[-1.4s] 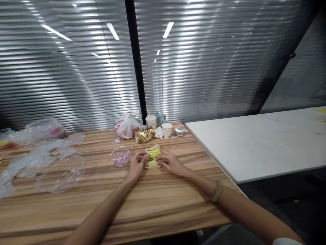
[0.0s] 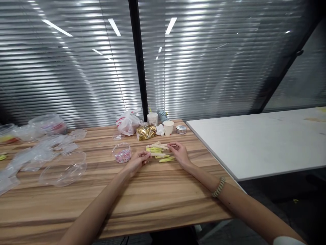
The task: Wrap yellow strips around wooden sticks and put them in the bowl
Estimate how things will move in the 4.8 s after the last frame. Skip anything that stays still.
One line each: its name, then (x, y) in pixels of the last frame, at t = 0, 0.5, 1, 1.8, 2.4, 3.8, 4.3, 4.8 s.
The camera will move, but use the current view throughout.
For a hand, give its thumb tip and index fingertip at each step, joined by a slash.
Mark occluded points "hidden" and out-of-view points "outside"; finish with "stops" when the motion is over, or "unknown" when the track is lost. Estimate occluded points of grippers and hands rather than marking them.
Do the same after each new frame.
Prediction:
left hand: (152, 154)/(151, 156) (153, 154)/(151, 154) (154, 156)/(154, 151) (155, 156)/(156, 155) (156, 157)/(157, 155) (159, 157)/(157, 155) (159, 165)/(160, 164) (158, 159)/(157, 152)
right hand: (167, 145)/(167, 145) (164, 149)/(164, 148) (165, 149)/(164, 149) (160, 161)/(155, 155) (162, 159)/(156, 155) (161, 159)/(159, 156) (160, 160)/(158, 157) (164, 160)/(154, 149)

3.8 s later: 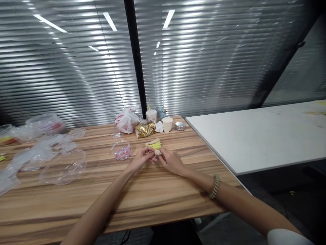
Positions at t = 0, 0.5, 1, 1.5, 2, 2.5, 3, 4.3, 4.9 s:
bundle of beige sticks: (157, 152) (157, 155) (155, 155) (156, 154) (161, 150) (157, 155) (159, 151) (158, 150) (155, 144)
left hand: (158, 154)/(157, 153) (159, 162)/(159, 161) (157, 156)/(157, 149) (161, 157)/(162, 157) (163, 158)/(166, 160) (156, 152)/(158, 155) (158, 154)/(161, 156) (155, 153)/(153, 149) (149, 146)/(148, 144)
right hand: (160, 156)/(159, 153) (160, 157)/(157, 154) (163, 157)/(154, 147) (162, 157)/(155, 149) (165, 149)/(161, 147) (164, 156)/(160, 153) (164, 156)/(156, 151) (160, 151)/(161, 149) (164, 145)/(163, 144)

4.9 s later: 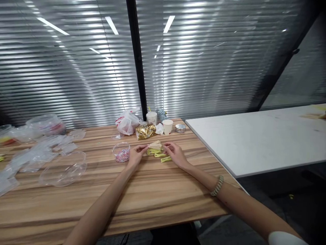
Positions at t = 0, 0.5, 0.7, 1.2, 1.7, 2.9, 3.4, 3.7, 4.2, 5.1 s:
bundle of yellow strips: (166, 159) (166, 159) (166, 159) (166, 159) (166, 159) (157, 156) (157, 155) (157, 155) (156, 157) (156, 159)
left hand: (150, 148)/(149, 146) (150, 148)/(149, 147) (150, 148)/(149, 148) (148, 147)/(147, 146) (130, 141)/(127, 151) (142, 147)/(142, 146) (153, 158)/(155, 156) (152, 157)/(154, 155) (153, 159)/(154, 158) (154, 160)/(157, 157)
right hand: (165, 147)/(163, 146) (165, 149)/(160, 147) (163, 152)/(158, 146) (164, 152)/(158, 146) (167, 153)/(163, 152) (162, 157)/(159, 156) (162, 158)/(155, 154) (162, 157)/(158, 157) (160, 160)/(160, 160) (160, 160)/(155, 159)

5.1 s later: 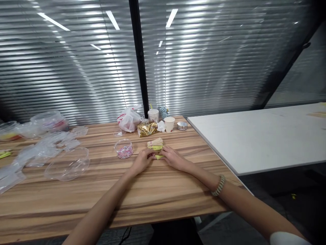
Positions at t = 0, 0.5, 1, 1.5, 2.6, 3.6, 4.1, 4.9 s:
bundle of yellow strips: (158, 157) (160, 148) (161, 152) (161, 151) (158, 149) (161, 148) (158, 154) (159, 150)
left hand: (156, 157)/(158, 154) (156, 154)/(156, 150) (160, 158)/(159, 149) (160, 153)/(160, 152) (159, 155)/(158, 148) (164, 157)/(162, 163) (159, 151)/(159, 155) (160, 157)/(163, 154)
right hand: (162, 157)/(157, 156) (163, 152)/(159, 150) (160, 156)/(157, 152) (161, 155)/(161, 154) (162, 155)/(157, 154) (166, 150)/(165, 150) (165, 156)/(160, 154) (166, 153)/(163, 151)

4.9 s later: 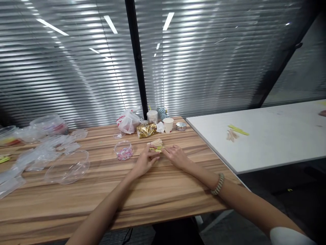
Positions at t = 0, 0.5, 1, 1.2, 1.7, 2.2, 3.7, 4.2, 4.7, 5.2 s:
bundle of yellow strips: (158, 150) (157, 150) (156, 148) (156, 148) (150, 138) (152, 141) (155, 141) stops
bundle of beige sticks: (232, 135) (232, 135) (232, 135) (232, 135) (232, 135) (232, 135) (232, 135) (231, 131) (228, 129) (217, 126)
bundle of yellow strips: (238, 130) (238, 130) (238, 130) (238, 130) (238, 130) (238, 130) (238, 130) (235, 127) (231, 127) (216, 124)
left hand: (160, 157)/(162, 154) (156, 152)/(157, 150) (154, 151)/(152, 146) (154, 151)/(152, 146) (146, 143)/(144, 140) (148, 144)/(146, 140) (159, 150)/(155, 137) (157, 149)/(154, 136) (156, 149)/(154, 138) (124, 135)/(124, 141)
right hand: (165, 154)/(162, 151) (163, 155)/(158, 151) (166, 150)/(159, 146) (164, 149)/(159, 146) (165, 146)/(162, 141) (165, 146)/(162, 142) (169, 141)/(166, 135) (227, 134)/(236, 133) (230, 132)/(234, 128) (221, 131)/(220, 129)

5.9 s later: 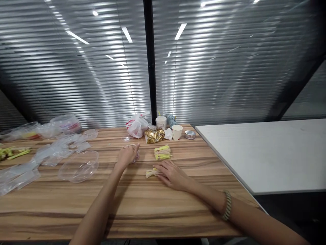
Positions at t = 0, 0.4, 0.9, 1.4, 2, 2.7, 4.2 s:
bundle of yellow strips: (151, 171) (155, 170) (157, 169) (157, 169) (160, 174) stops
left hand: (139, 146)/(134, 153) (139, 143)/(134, 153) (139, 144)/(134, 153) (138, 143)/(135, 151) (136, 144)/(136, 145) (133, 146)/(136, 144) (139, 143)/(140, 142)
right hand: (159, 176)/(153, 168) (161, 175)/(156, 168) (161, 174)/(162, 172) (162, 169)/(162, 169) (165, 166)/(163, 164) (164, 168)/(161, 164) (162, 175)/(158, 169)

